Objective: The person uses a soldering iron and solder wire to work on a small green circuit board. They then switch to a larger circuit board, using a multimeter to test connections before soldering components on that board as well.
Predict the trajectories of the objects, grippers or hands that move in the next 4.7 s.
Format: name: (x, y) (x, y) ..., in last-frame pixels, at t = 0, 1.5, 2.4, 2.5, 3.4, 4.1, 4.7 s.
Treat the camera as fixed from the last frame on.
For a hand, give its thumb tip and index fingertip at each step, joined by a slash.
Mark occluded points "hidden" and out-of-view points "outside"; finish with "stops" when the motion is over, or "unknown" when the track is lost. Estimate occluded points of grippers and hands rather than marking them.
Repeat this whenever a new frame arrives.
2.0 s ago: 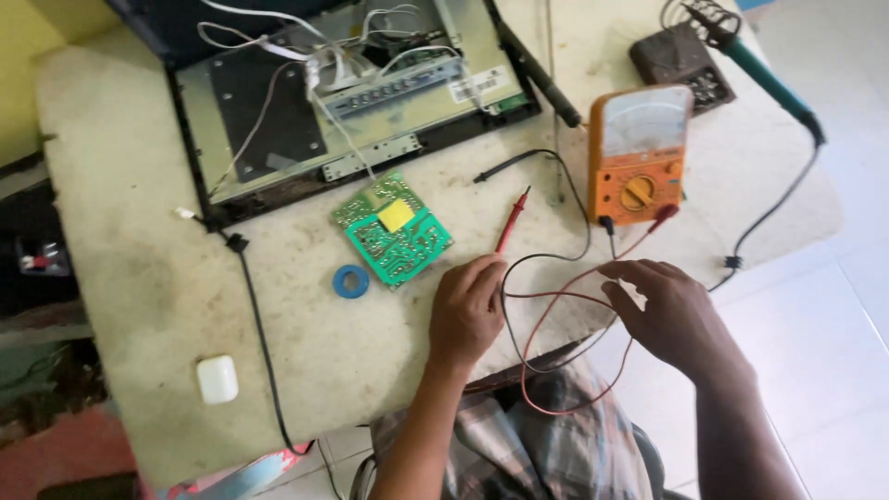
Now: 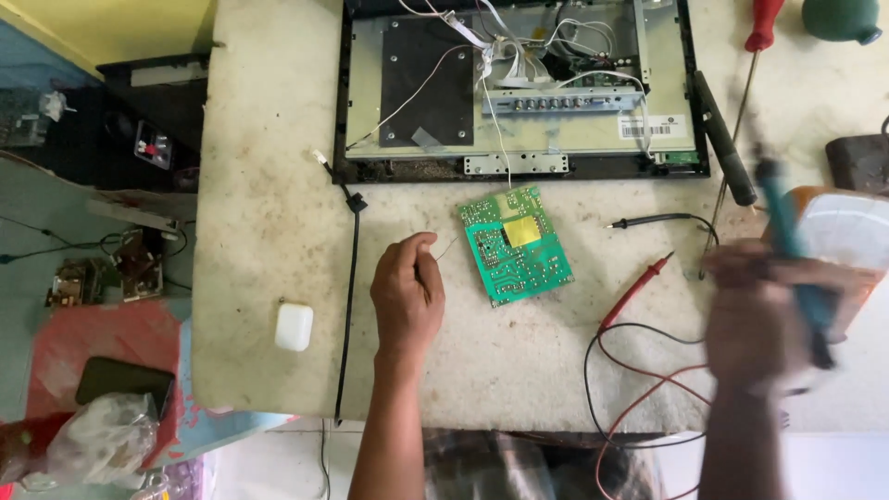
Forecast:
teal soldering iron: (786, 236) (634, 169) (647, 218) (652, 241) (632, 242) (625, 240) (624, 242)
blue solder wire spool: hidden (518, 205) (454, 179) (456, 180) (472, 182) stops
left hand: (424, 247)/(432, 242) (541, 227)/(545, 221) (489, 174)/(486, 180) (496, 177)/(490, 180) (500, 183)/(491, 187) stops
right hand: (785, 292)/(782, 281) (597, 225)/(643, 218) (693, 253)/(673, 224) (676, 256)/(670, 243) (642, 241)/(639, 231) (634, 240)/(629, 228) (636, 242)/(630, 231)

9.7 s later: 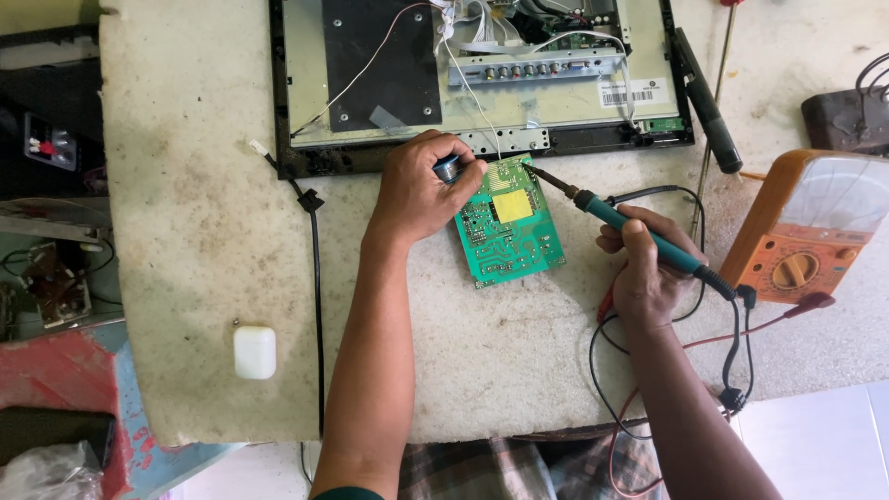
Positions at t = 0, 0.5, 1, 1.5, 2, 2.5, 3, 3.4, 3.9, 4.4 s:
teal soldering iron: (629, 228) (642, 231) stops
left hand: (481, 164)/(471, 169) (489, 165)/(481, 173) (488, 171)/(479, 178) (489, 171)/(481, 179) (490, 172)/(481, 178) (490, 173)/(480, 180) stops
right hand: (630, 221)/(621, 209) (646, 224)/(633, 211) (647, 229)/(634, 216) (647, 229)/(636, 217) (648, 227)/(634, 216) (652, 229)/(637, 217) (649, 230)/(635, 219) (660, 234)/(643, 224) (654, 227)/(639, 219) (653, 226)/(638, 217)

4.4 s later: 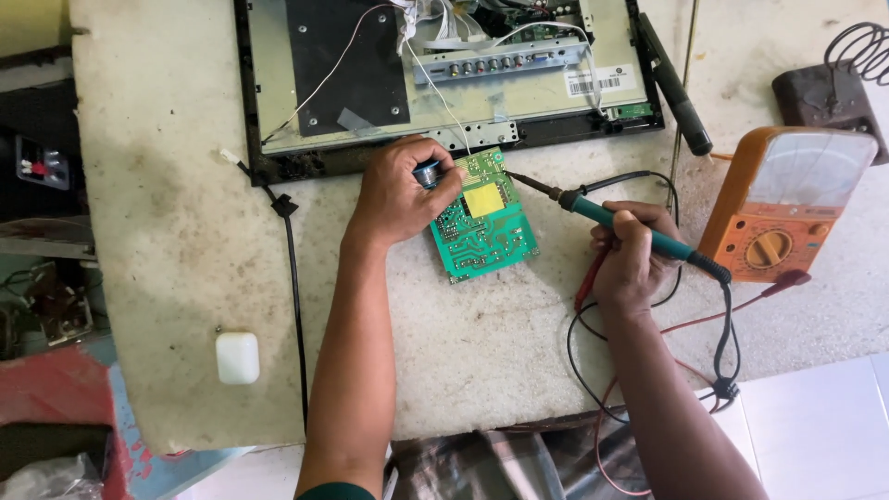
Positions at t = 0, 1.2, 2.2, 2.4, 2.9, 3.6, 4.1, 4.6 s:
teal soldering iron: (618, 224) (626, 238) (618, 238) (618, 238) (622, 239) stops

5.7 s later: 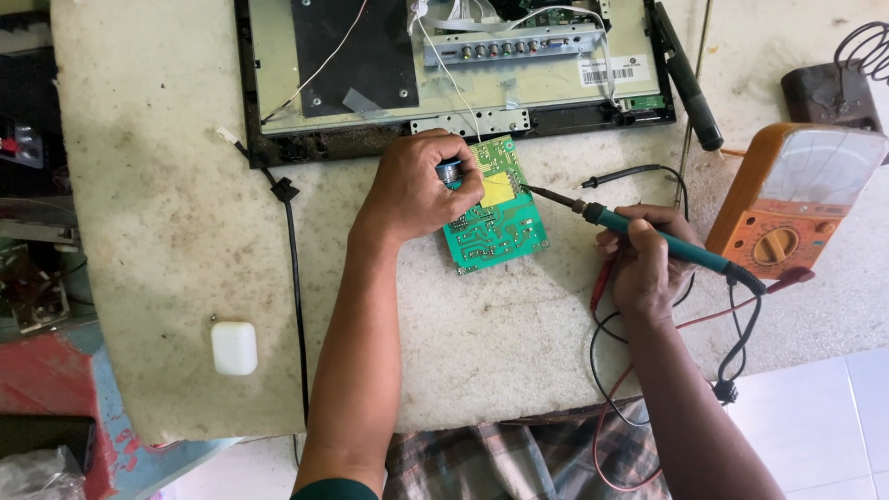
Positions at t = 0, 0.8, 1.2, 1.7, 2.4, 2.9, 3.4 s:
teal soldering iron: (642, 232) (646, 234) (644, 235) (643, 235) (629, 238) (591, 246) (595, 246)
blue solder wire spool: (449, 171) (448, 169) (451, 173) (451, 172) (411, 160) (399, 165) (409, 157)
left hand: (478, 178)/(469, 182) (479, 178)/(469, 182) (482, 181)/(472, 183) (482, 181)/(472, 183) (448, 159)/(439, 166) (429, 169)/(419, 176) (442, 158)/(429, 171)
right hand: (635, 222)/(622, 212) (646, 224)/(630, 214) (641, 224)/(626, 215) (639, 222)/(624, 214) (623, 231)/(614, 204) (577, 240)/(568, 219) (583, 237)/(572, 221)

